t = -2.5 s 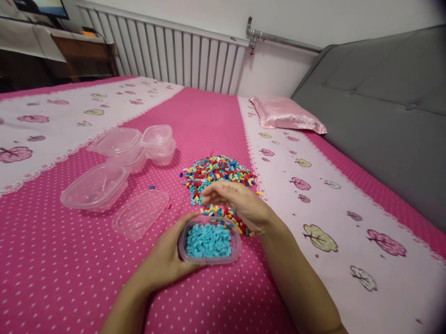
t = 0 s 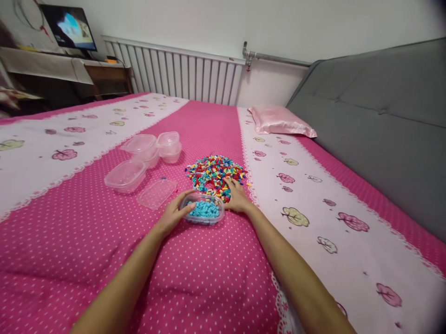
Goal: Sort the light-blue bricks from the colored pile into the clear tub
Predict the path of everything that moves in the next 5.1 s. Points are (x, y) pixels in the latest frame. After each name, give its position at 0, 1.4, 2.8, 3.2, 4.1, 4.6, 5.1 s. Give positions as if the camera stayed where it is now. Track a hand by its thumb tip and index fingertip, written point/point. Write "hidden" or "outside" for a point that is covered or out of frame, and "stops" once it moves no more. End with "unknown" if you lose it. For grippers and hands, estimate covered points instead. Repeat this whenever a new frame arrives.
light-blue brick: hidden hidden hidden hidden (198, 181) (214, 190) hidden
left hand: (196, 203)/(196, 190) (198, 188)/(196, 187) (190, 182)/(191, 183) (191, 186)/(197, 188) (199, 181)/(198, 182) (212, 190)/(213, 190) (202, 178)/(202, 178)
right hand: (217, 208)/(224, 179) (221, 188)/(223, 180) stops

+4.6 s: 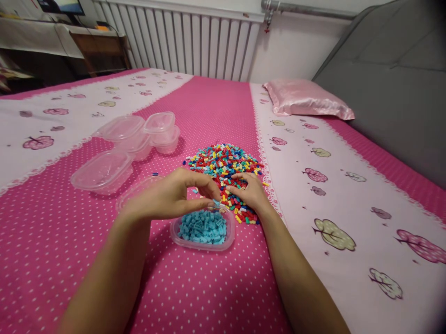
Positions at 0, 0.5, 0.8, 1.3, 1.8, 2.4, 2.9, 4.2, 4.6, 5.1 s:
light-blue brick: hidden hidden hidden hidden (195, 185) (217, 210) hidden hidden hidden hidden
light-blue brick: hidden hidden hidden hidden hidden hidden hidden (197, 181) (205, 195) hidden
left hand: (214, 204)/(216, 204) (200, 180)/(201, 178) (194, 190)/(195, 188) (195, 191)/(192, 193) (197, 189)/(194, 188) (215, 216)/(219, 210) (199, 185)/(200, 181) (197, 185)/(197, 187) (204, 198)/(205, 195) (201, 182)/(203, 181)

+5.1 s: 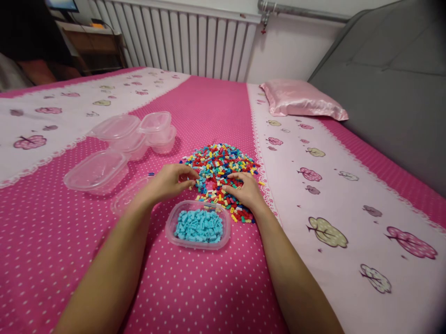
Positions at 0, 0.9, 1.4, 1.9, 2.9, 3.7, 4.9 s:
left hand: (196, 182)/(199, 181) (197, 183)/(196, 181) (199, 190)/(206, 183) (199, 184)/(205, 183) (193, 181)/(190, 178) (195, 185)/(196, 184) (190, 193)/(188, 189)
right hand: (223, 187)/(228, 178) (223, 187)/(227, 178) (223, 187)/(227, 178) (223, 186)/(227, 178) (223, 187)/(227, 178) (222, 187)/(227, 178) (228, 188)/(223, 190)

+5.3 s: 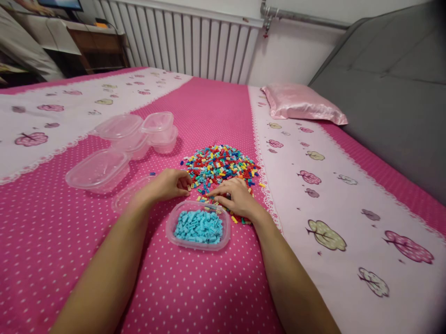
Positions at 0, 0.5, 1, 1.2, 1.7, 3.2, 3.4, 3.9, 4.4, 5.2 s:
left hand: (192, 194)/(191, 189) (192, 193)/(194, 188) (196, 197)/(200, 195) (199, 201)/(205, 202) (195, 186)/(201, 186) (200, 178)/(203, 177) (199, 174)/(199, 173) (189, 171)/(191, 171) (199, 180)/(199, 175) (199, 181)/(201, 180)
right hand: (214, 198)/(207, 197) (218, 201)/(216, 196) stops

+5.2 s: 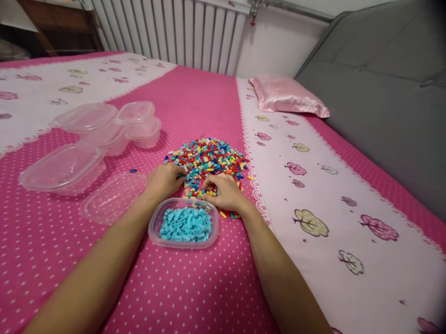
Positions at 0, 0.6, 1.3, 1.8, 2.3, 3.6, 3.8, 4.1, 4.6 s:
left hand: (185, 178)/(187, 177) (182, 170)/(181, 174) (167, 158)/(175, 166) (183, 178)/(186, 173) (179, 179)/(183, 178) (182, 168)/(181, 168) (174, 173)/(177, 171) (165, 175)/(170, 172) (168, 180)/(172, 172)

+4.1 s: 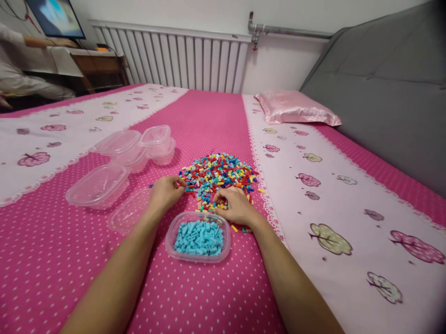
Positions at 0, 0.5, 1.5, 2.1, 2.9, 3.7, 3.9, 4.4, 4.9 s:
handful of light-blue bricks: hidden hidden hidden hidden (170, 185) hidden hidden hidden (190, 189)
left hand: (181, 189)/(185, 186) (183, 193)/(187, 186) (184, 194)/(188, 190) (191, 186)/(188, 187) (180, 174)/(183, 176) (185, 194)/(179, 194) (185, 195)/(179, 198) (192, 188)/(187, 190) (191, 185)/(199, 177)

